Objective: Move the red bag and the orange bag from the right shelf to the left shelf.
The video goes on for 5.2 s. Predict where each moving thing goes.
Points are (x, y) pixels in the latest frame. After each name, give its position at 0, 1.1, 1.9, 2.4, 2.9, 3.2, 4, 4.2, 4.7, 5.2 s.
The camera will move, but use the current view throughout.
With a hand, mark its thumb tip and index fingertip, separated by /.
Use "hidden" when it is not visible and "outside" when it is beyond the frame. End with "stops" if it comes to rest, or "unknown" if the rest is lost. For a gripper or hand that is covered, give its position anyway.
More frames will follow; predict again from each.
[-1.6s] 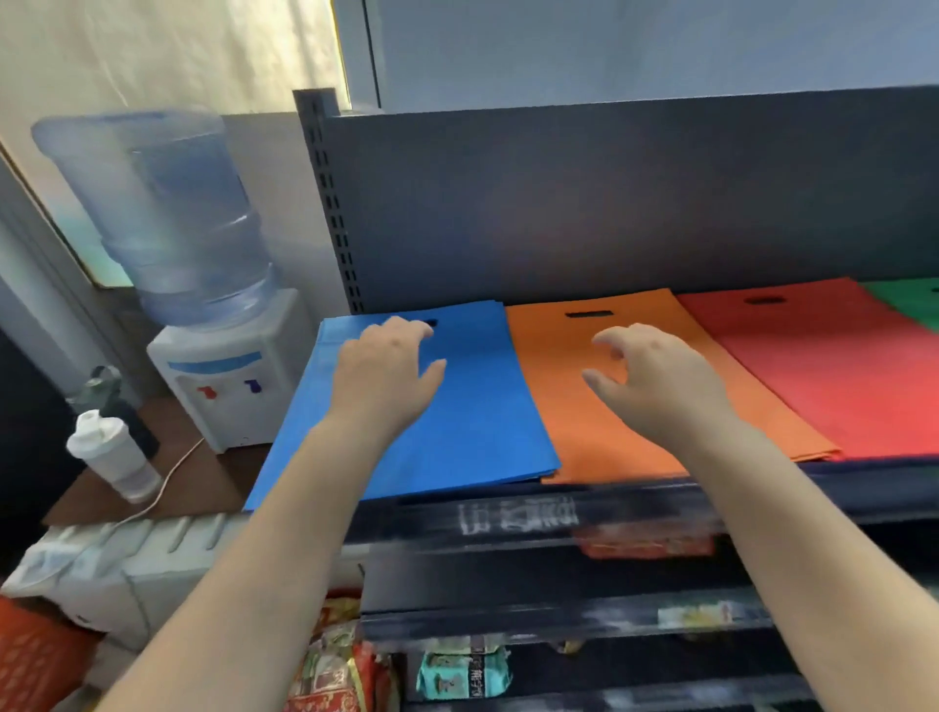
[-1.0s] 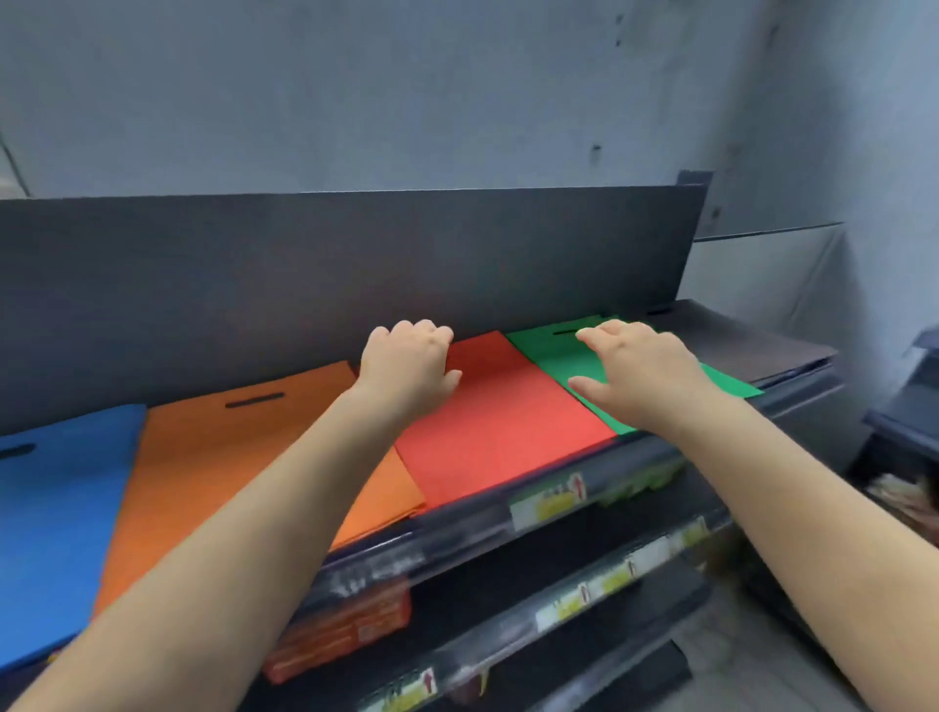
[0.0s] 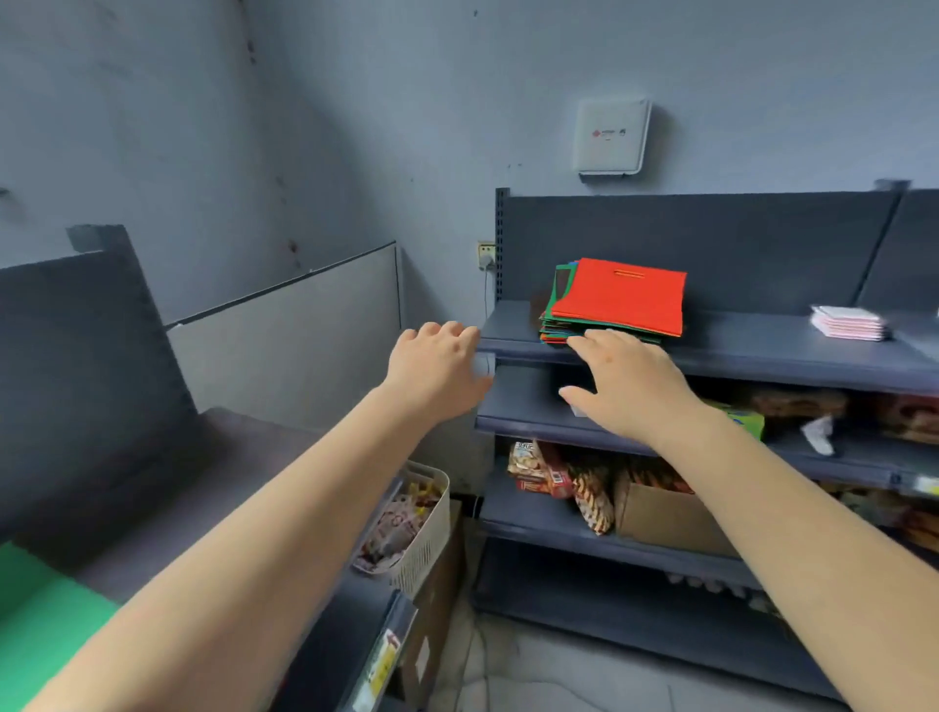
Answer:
red non-woven bag: (624, 297) (624, 297) (642, 293) (643, 299) (642, 302) (623, 283) (344, 405) (195, 479) outside hidden
orange non-woven bag: hidden hidden (650, 347) (569, 298) (572, 290) (540, 269) (87, 491) outside hidden hidden
left hand: (493, 371)/(475, 329) (610, 318)/(593, 315) (606, 307)/(596, 306) (556, 303)/(545, 301) (553, 289)/(560, 288) (529, 298)/(533, 297) (165, 599)/(190, 594) outside unknown
right hand: (556, 382)/(568, 335) (674, 319)/(682, 322) (702, 311)/(707, 320) (698, 318)/(711, 329) (707, 322)/(694, 311) (688, 324)/(684, 307) (460, 426)/(451, 408) (368, 479)/(353, 461) outside unknown

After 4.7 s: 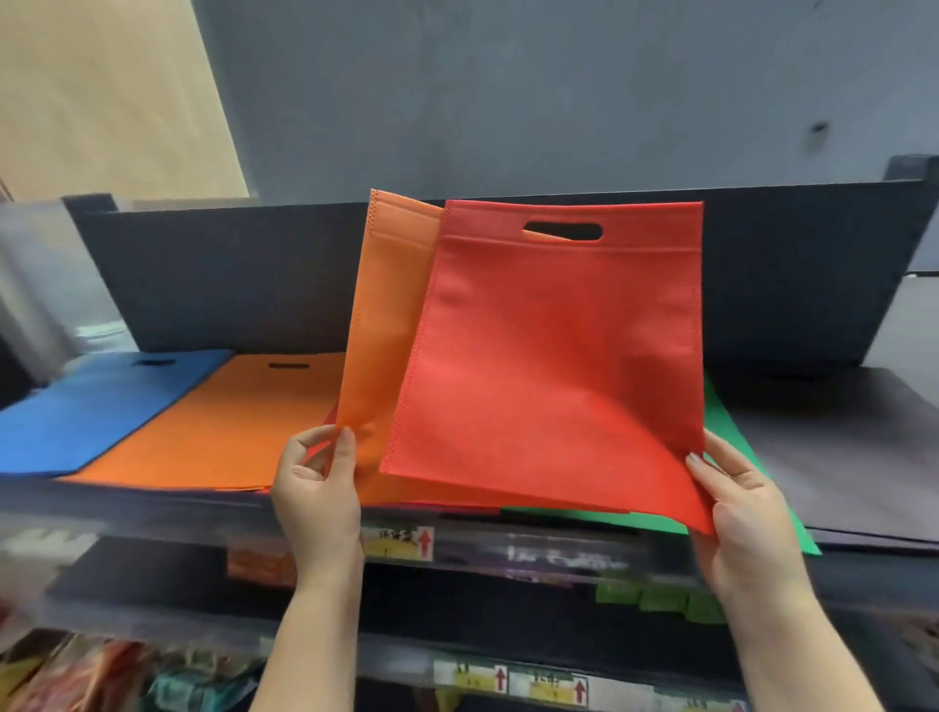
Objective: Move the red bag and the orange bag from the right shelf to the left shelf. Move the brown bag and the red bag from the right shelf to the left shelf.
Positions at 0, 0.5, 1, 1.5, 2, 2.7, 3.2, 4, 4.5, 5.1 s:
red non-woven bag: (558, 357) (363, 370) (256, 327) (175, 332) (149, 359) outside stops
orange non-woven bag: (384, 345) (231, 386) (213, 378) (270, 402) stops
left hand: (343, 424)/(342, 430) (156, 471)/(149, 477) (76, 412)/(65, 419) (104, 422)/(101, 415) (233, 409)/(231, 412) (524, 435)/(514, 395) outside unknown
right hand: (680, 455)/(676, 425) (508, 442)/(503, 412) (413, 410)/(416, 380) (358, 407)/(354, 377) (436, 411)/(426, 384) (660, 479)/(685, 422) outside unknown

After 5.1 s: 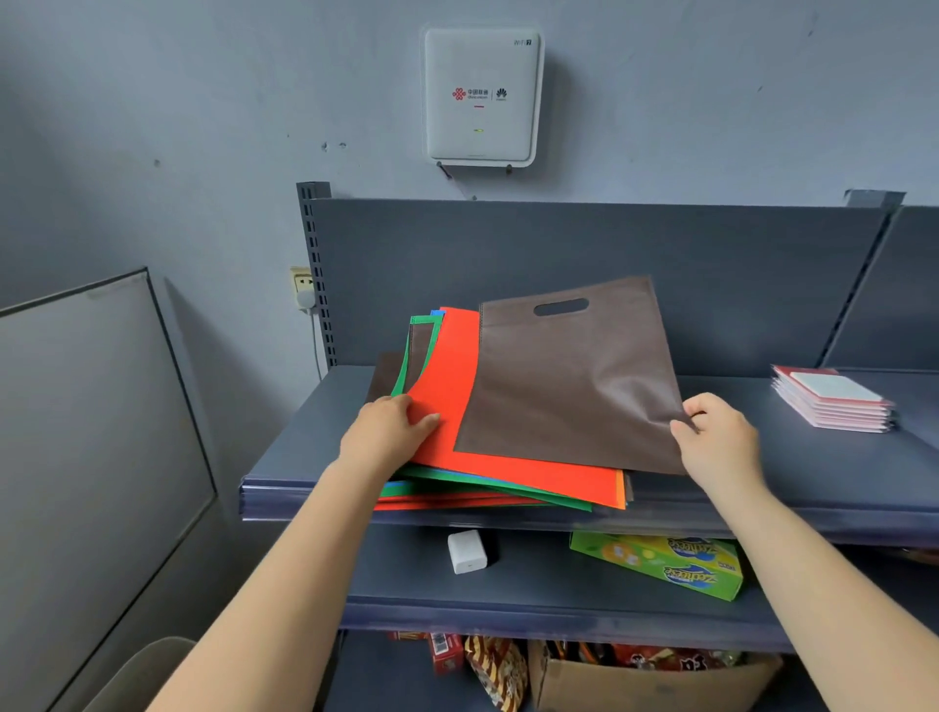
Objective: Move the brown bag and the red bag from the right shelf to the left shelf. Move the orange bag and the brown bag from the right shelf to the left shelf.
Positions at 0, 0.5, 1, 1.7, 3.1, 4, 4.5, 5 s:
brown non-woven bag: (569, 379) (566, 387) (443, 430) hidden hidden hidden hidden hidden
red non-woven bag: (448, 396) (412, 417) (123, 505) hidden hidden hidden hidden hidden
left hand: (436, 412)/(410, 408) (351, 411)/(350, 416) outside unknown
right hand: (677, 419)/(677, 417) (679, 437)/(672, 406) (611, 522)/(612, 483) unknown

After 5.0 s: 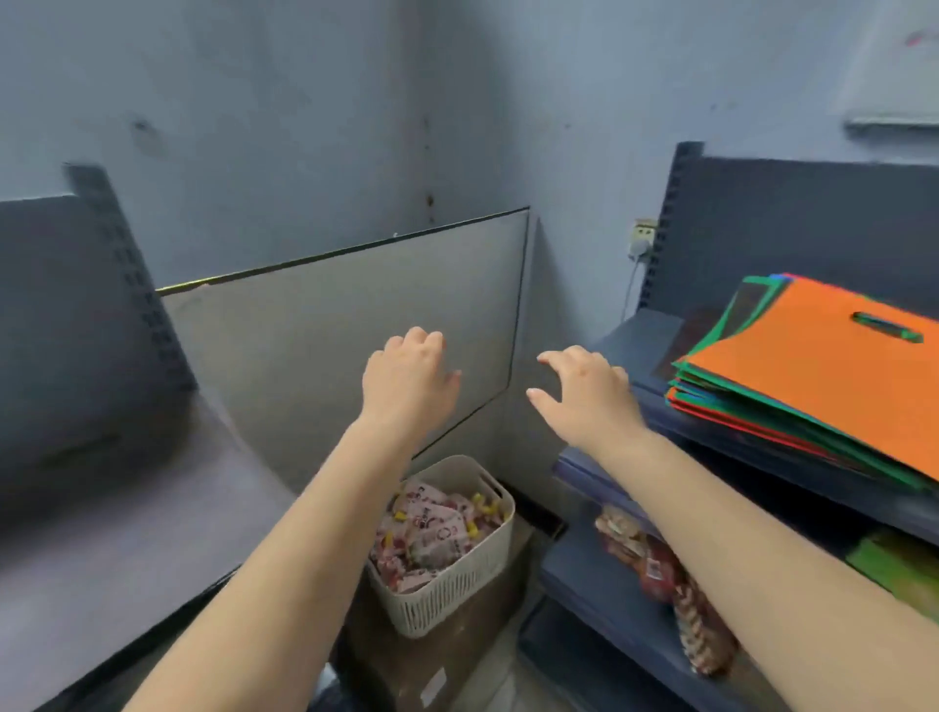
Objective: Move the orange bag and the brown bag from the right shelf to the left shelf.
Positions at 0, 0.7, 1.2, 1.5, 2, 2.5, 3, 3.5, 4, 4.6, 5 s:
orange non-woven bag: (836, 367) (836, 367) (911, 380) (934, 389) outside (909, 376) (647, 354) (310, 381) (179, 512) outside hidden
brown non-woven bag: hidden hidden (818, 308) (818, 308) (797, 333) (751, 292) (482, 280) (3, 401) outside stops
left hand: (455, 363)/(435, 343) (811, 391)/(779, 384) (834, 393)/(822, 383) (782, 371)/(746, 366) (739, 353)/(720, 351) (680, 308)/(694, 306) (425, 382)/(434, 366) outside outside unknown
right hand: (525, 381)/(538, 350) outside outside outside outside outside (814, 482)/(823, 449) (450, 480)/(447, 453) (307, 526)/(282, 506) outside unknown

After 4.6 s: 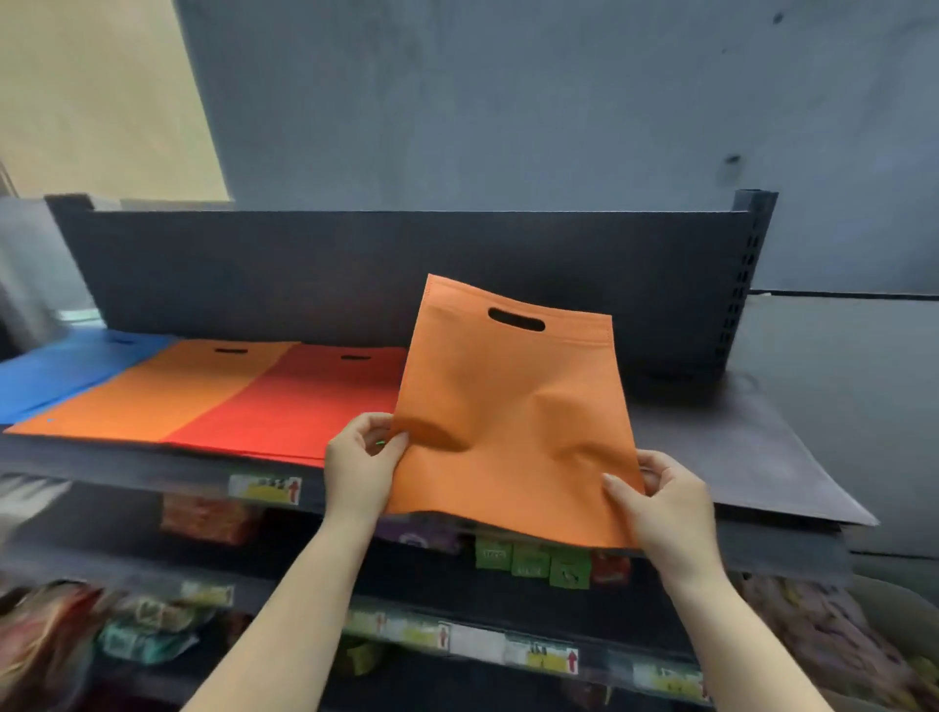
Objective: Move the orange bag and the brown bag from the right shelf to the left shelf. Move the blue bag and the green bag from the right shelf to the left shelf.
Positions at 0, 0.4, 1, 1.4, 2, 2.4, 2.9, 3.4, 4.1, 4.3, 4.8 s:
orange non-woven bag: (514, 411) (261, 388) (137, 356) (167, 382) (195, 400) (208, 383) stops
left hand: (407, 432)/(403, 422) (110, 428)/(92, 420) (7, 405)/outside (56, 398)/(47, 374) (87, 409)/(86, 382) (136, 373)/(148, 346) (376, 422)/(395, 371) (791, 564)/(811, 501) outside outside outside
right hand: (601, 472)/(613, 451) (335, 441)/(331, 434) (182, 401)/(173, 398) (189, 398)/(209, 386) (213, 412)/(223, 391) (223, 373)/(249, 348) (435, 451)/(481, 406) outside unknown

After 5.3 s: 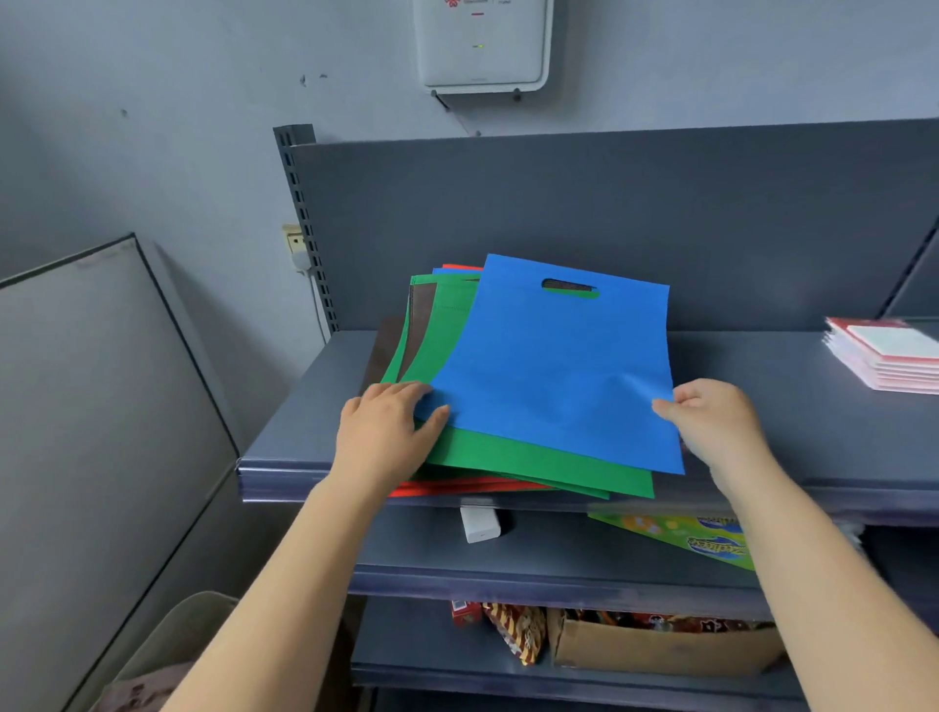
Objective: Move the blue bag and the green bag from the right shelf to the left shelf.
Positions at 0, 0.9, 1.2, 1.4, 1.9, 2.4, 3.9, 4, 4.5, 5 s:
blue non-woven bag: (558, 364) (553, 369) (503, 412) (380, 489) hidden hidden hidden hidden hidden hidden
green non-woven bag: (491, 452) (402, 367) (277, 481) outside hidden hidden hidden hidden hidden hidden
left hand: (443, 401)/(428, 381) (348, 416)/(353, 412) (216, 615)/(221, 611) outside unknown
right hand: (660, 406)/(681, 426) (672, 427)/(647, 397) (654, 477)/(639, 451) (562, 542)/(548, 515) outside unknown

